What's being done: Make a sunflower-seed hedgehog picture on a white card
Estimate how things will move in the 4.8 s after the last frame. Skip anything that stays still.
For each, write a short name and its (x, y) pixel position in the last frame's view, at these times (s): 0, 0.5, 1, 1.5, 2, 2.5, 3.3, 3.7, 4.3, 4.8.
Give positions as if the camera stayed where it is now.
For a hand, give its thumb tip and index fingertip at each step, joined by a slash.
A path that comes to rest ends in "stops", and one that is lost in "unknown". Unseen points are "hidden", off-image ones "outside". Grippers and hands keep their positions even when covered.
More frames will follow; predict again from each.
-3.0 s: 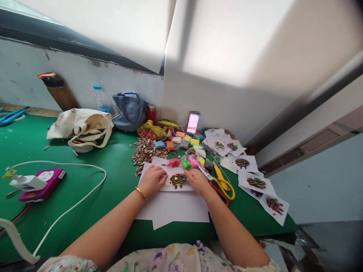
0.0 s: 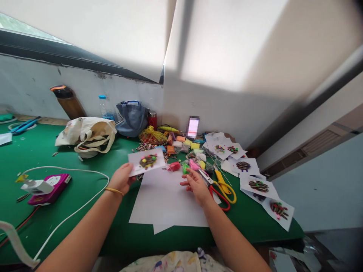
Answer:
blank white paper sheet: (169, 199) (169, 199) (169, 199) (169, 199) (172, 205) (173, 203) (177, 169) (173, 178) (177, 161) (177, 165)
right hand: (187, 175)/(186, 169) (187, 178)/(187, 173) (185, 180)/(184, 176) (185, 187)/(181, 182) (184, 203)/(180, 188) (193, 182)/(193, 173) (199, 175)/(201, 163) unknown

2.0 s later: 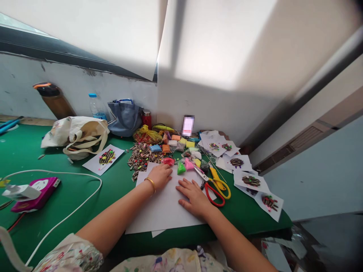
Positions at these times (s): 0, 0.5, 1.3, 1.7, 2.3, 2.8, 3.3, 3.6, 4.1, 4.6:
blank white paper sheet: (167, 203) (169, 202) (171, 168) (167, 176) (171, 158) (171, 163) (179, 180) (177, 179) (174, 178) (173, 178)
left hand: (171, 178)/(173, 174) (171, 176)/(170, 173) (157, 160)/(155, 157) (156, 173)/(161, 169) (149, 166)/(160, 160) (156, 169)/(155, 164) (161, 178)/(161, 172) (160, 174)/(158, 172) stops
right hand: (181, 201)/(176, 187) (189, 181)/(188, 171) (195, 173)/(196, 161) unknown

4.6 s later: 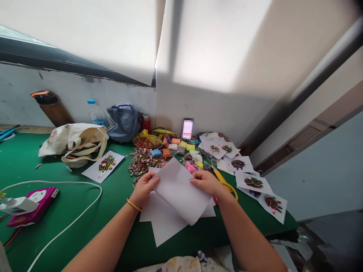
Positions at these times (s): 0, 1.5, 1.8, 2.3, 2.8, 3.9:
blank white paper sheet: (181, 190) (181, 191) (178, 184) (176, 182) (179, 183) (174, 187)
left hand: (161, 179)/(159, 177) (160, 179)/(158, 177) (161, 179)/(162, 170) (166, 183)/(164, 181) (165, 180)/(163, 180) (158, 175)/(156, 174)
right hand: (191, 181)/(193, 183) (190, 183)/(192, 184) (189, 179)/(189, 180) (187, 179)/(187, 180) (189, 180)/(188, 180) (185, 184)/(185, 184)

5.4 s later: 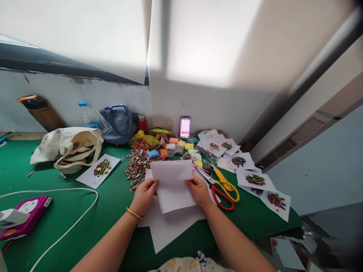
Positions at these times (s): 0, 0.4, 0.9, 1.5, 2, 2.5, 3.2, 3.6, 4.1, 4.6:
blank white paper sheet: (173, 185) (175, 181) (177, 177) (179, 177) (170, 189) (172, 215) (173, 198) (177, 201) (173, 203) (178, 197)
left hand: (160, 183)/(162, 183) (162, 182)/(160, 187) (163, 184)/(163, 189) (164, 184)/(164, 184) (159, 179)/(161, 181) (173, 192)/(171, 199) (152, 184)/(155, 179) (168, 191)/(167, 197) (160, 189)/(160, 193) (148, 182)/(148, 185)
right hand: (186, 181)/(185, 182) (187, 180)/(186, 180) (189, 178)/(189, 181) (190, 178)/(190, 181) (200, 177)/(199, 169) (177, 189)/(178, 194) (191, 184)/(190, 190) (190, 188)/(188, 193) (190, 191)/(184, 185) (203, 180)/(201, 187)

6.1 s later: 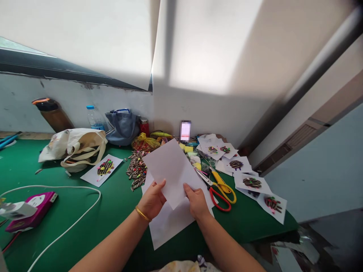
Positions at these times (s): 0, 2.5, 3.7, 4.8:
blank white paper sheet: (172, 172) hidden (142, 162) (146, 164)
scissors with red and yellow handles: (217, 189) (189, 205) (189, 205) (187, 201)
right hand: (185, 184)/(182, 193) (196, 204)/(181, 202) (196, 204)/(181, 203) (195, 196)/(178, 198)

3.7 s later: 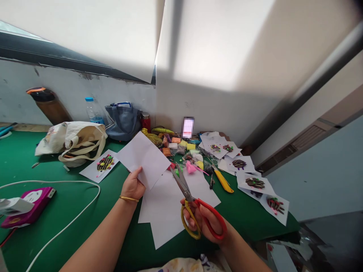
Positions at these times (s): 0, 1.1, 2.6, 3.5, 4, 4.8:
blank white paper sheet: (143, 159) (148, 161) (157, 165) (159, 166) (163, 169) (165, 171)
scissors with red and yellow handles: (195, 208) (193, 202) stops
left hand: (143, 167)/(142, 160) (147, 168)/(144, 161) (154, 171)/(154, 166) (155, 171)/(154, 166) (158, 174)/(158, 168) (159, 175)/(159, 170)
right hand: (201, 205)/(184, 203) (200, 196)/(181, 197) (205, 195)/(185, 199) (208, 194)/(186, 199) (205, 191)/(185, 196) (207, 195)/(187, 199)

